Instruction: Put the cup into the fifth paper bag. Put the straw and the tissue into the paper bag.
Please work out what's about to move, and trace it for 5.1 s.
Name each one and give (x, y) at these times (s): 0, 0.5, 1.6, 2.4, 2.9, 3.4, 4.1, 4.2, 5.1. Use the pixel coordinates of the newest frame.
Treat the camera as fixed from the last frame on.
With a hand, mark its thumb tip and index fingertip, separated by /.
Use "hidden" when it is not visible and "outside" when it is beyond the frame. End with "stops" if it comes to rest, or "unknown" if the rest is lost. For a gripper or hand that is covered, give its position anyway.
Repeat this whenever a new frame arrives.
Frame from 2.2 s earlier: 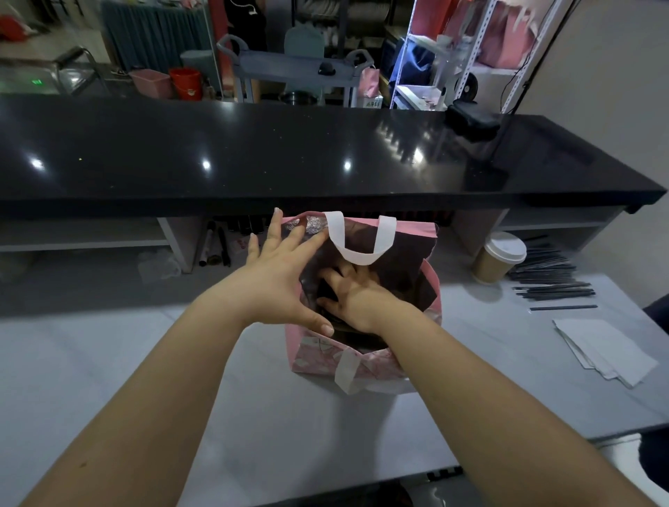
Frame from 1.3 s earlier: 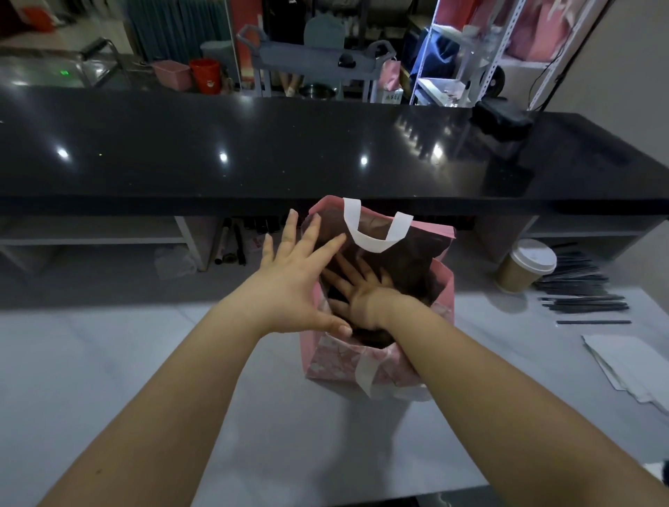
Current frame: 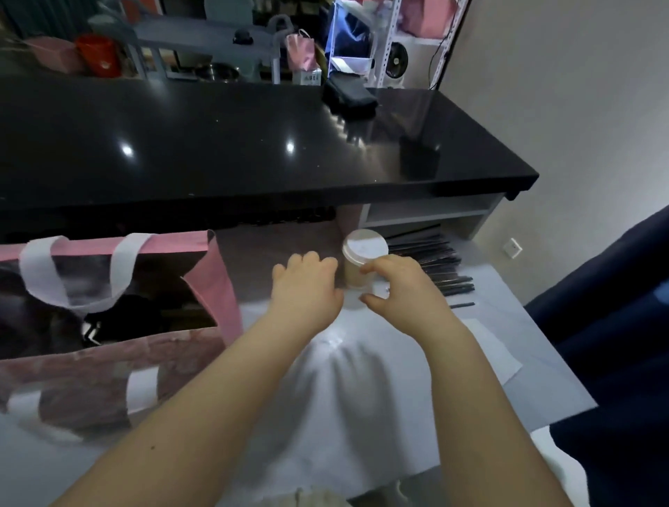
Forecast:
pink cat-print bag with white handles: (115, 335) (115, 335) (115, 335) (144, 340) (162, 336) (171, 337) (195, 330) (196, 329) (188, 335)
brown paper cup with white lid: (362, 257) (356, 252) (177, 220) (182, 287) (200, 300) (196, 314) (208, 317) (207, 316) (224, 313)
left hand: (338, 283)/(332, 266) (316, 287)/(312, 268) (97, 305)/(98, 256) (118, 371)/(114, 235) (121, 393)/(112, 246) (128, 382)/(111, 244) (132, 366)/(119, 237) (126, 369)/(121, 239) (152, 239)/(158, 217)
right hand: (362, 296)/(362, 268) (347, 270)/(353, 234) (142, 243)/(152, 141) (134, 316)/(142, 241) (179, 327)/(173, 270) (175, 345)/(171, 275) (174, 340)/(182, 277) (175, 342)/(182, 279) (192, 267)/(183, 246)

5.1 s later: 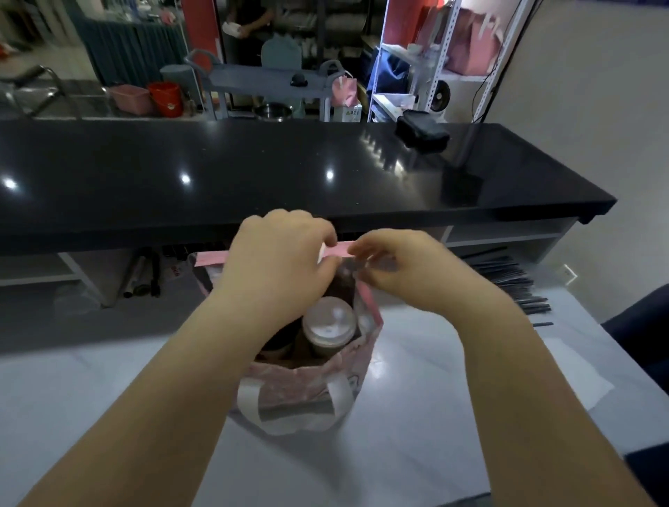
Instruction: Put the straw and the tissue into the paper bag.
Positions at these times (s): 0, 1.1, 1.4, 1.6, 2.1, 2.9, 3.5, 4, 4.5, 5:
pink cat-print bag with white handles: (298, 350) (298, 350) (298, 350) (298, 350) (298, 350) (298, 350) (295, 324) stops
black wrapped straw: hidden hidden hidden hidden (488, 287) (400, 201) (248, 268) hidden hidden hidden
left hand: (344, 247)/(338, 231) (472, 324)/(465, 311) (466, 312)/(460, 303) (463, 307)/(458, 297) (464, 293)/(461, 280) (332, 268)/(338, 238) (260, 340)/(249, 242) (259, 283)/(248, 238) (424, 282)/(420, 261) (510, 372)/(499, 354)
right hand: (355, 272)/(345, 255) (513, 314)/(504, 296) (498, 293)/(483, 274) (496, 292)/(488, 289) (504, 287)/(494, 283) (397, 225)/(405, 222) (262, 274)/(249, 281) (290, 307)/(278, 278) (442, 309)/(441, 282) (563, 392)/(554, 372)

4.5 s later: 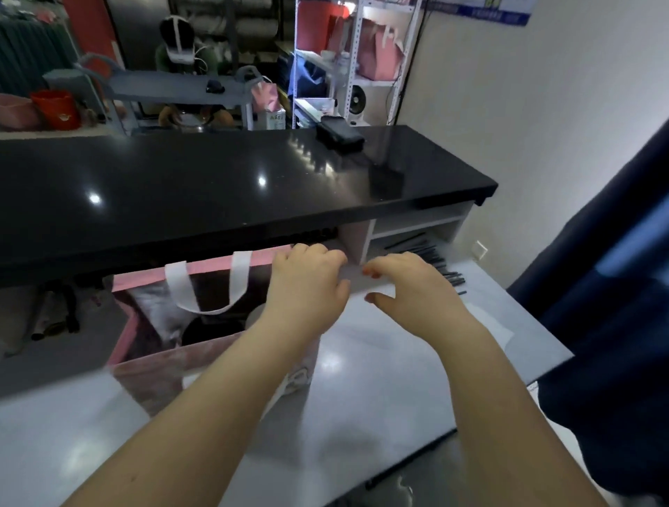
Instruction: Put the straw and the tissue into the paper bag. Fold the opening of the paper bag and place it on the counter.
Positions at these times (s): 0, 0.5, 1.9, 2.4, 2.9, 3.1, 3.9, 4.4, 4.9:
pink cat-print bag with white handles: (209, 335) (209, 335) (209, 335) (209, 335) (209, 335) (209, 335) (233, 347) (220, 350) (210, 353)
white tissue: (491, 326) (491, 326) (471, 341) (479, 334) (467, 274) (446, 240) (169, 293) (196, 332) hidden
left hand: (348, 271)/(343, 253) (434, 338)/(425, 325) (456, 355)/(444, 341) (446, 331)/(441, 316) (414, 278)/(410, 257) (382, 250)/(375, 223) (191, 351)/(179, 283) (197, 359)/(170, 265) (149, 311)/(132, 270)
right hand: (366, 292)/(362, 269) (475, 345)/(468, 330) (469, 348)/(463, 327) (467, 326)/(482, 322) (472, 263)/(473, 259) (452, 230)/(454, 225) (214, 266)/(210, 259) (223, 313)/(213, 301) (279, 299)/(280, 274)

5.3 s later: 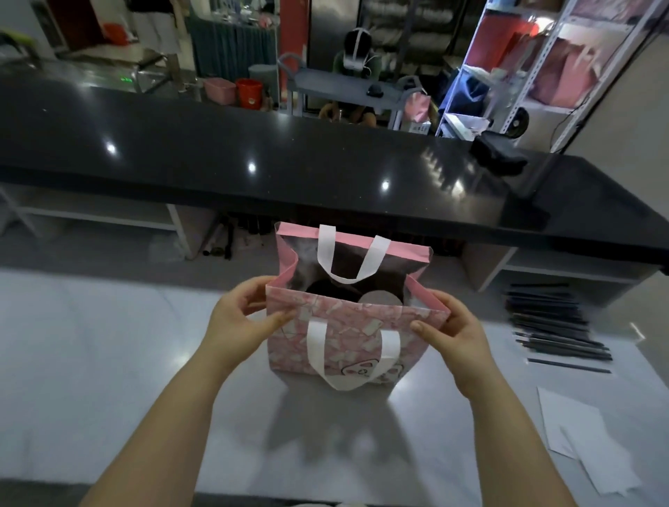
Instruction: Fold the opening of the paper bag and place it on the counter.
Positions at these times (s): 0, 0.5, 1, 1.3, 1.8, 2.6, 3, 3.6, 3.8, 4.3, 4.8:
pink cat-print bag with white handles: (350, 319) (350, 335) (352, 336) (346, 353) (348, 354) (352, 355) (354, 353) (348, 349) (347, 356) (344, 350) (345, 339)
left hand: (297, 316)/(285, 277) (280, 313)/(290, 305) (303, 320)/(289, 313) (290, 323)/(277, 319) (286, 332)/(274, 321) (268, 293)/(252, 262) (275, 271)/(289, 267) (267, 256)/(258, 252) (268, 264)/(251, 243) (294, 357)/(276, 328) (290, 320)/(282, 303)
right hand: (410, 326)/(416, 292) (409, 314)/(414, 306) (403, 306)/(404, 300) (399, 307)/(404, 291) (405, 314)/(404, 302) (388, 299)/(386, 264) (407, 266)/(403, 265) (437, 335)/(432, 325) (425, 385)/(395, 322) (403, 338)/(397, 320) (401, 315)/(395, 304)

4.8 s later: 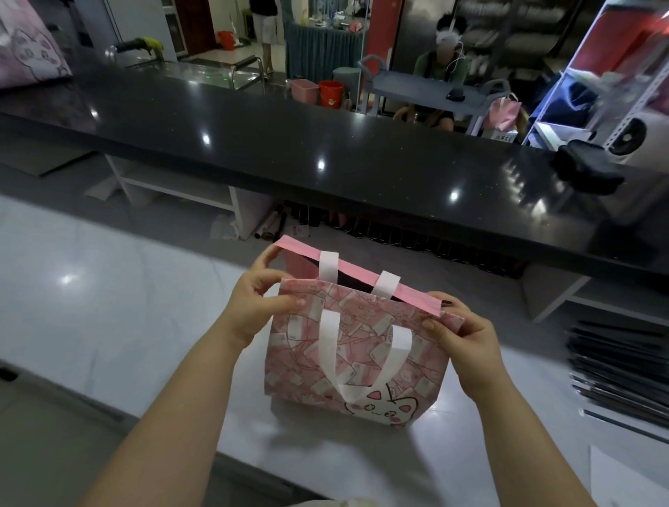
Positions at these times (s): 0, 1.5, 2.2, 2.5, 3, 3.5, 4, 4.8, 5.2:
pink cat-print bag with white handles: (359, 337) (359, 346) (365, 352) (366, 356) (367, 359) (360, 359) (363, 358) (353, 362) (355, 366)
left hand: (308, 306)/(305, 289) (304, 290)/(296, 283) (312, 300)/(300, 292) (309, 302)/(296, 299) (301, 305)/(297, 300) (299, 307)/(299, 292) (281, 308)/(296, 301) (287, 305)/(297, 300) (370, 310)/(367, 302)
right hand: (425, 325)/(420, 312) (429, 302)/(433, 294) (402, 303)/(385, 269) (413, 265)/(428, 276) (460, 290)/(453, 261) (429, 320)/(435, 313) (446, 322)/(437, 315) (439, 319)/(430, 320) (374, 314)/(376, 309)

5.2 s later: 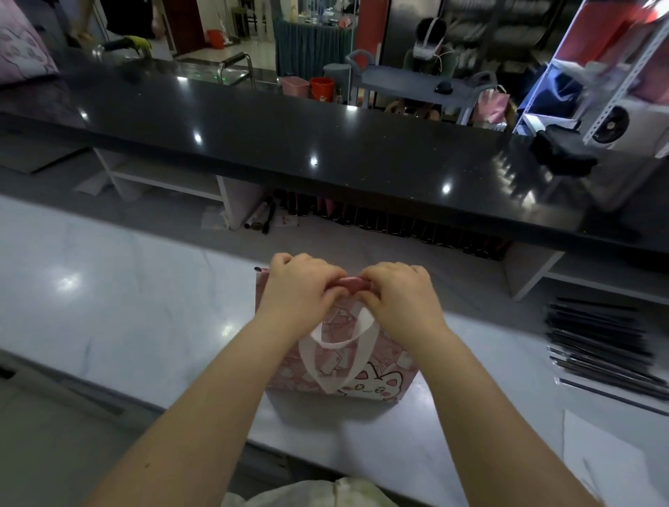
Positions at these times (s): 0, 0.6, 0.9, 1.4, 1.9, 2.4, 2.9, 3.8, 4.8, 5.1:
pink cat-print bag with white handles: (337, 337) (334, 326) (329, 314) (328, 313) (327, 304) (326, 300) (193, 289) hidden hidden hidden
left hand: (350, 283)/(347, 277) (306, 269)/(305, 270) (257, 274)/(262, 261) (263, 331)/(247, 306) (268, 328)/(265, 317) (266, 340)/(262, 333) (111, 343)/(106, 337) unknown
right hand: (354, 287)/(357, 283) (387, 271)/(377, 275) (399, 278)/(397, 267) (390, 327)/(415, 295) (386, 327)/(388, 321) (382, 341)/(386, 333) (268, 279)/(267, 274) unknown

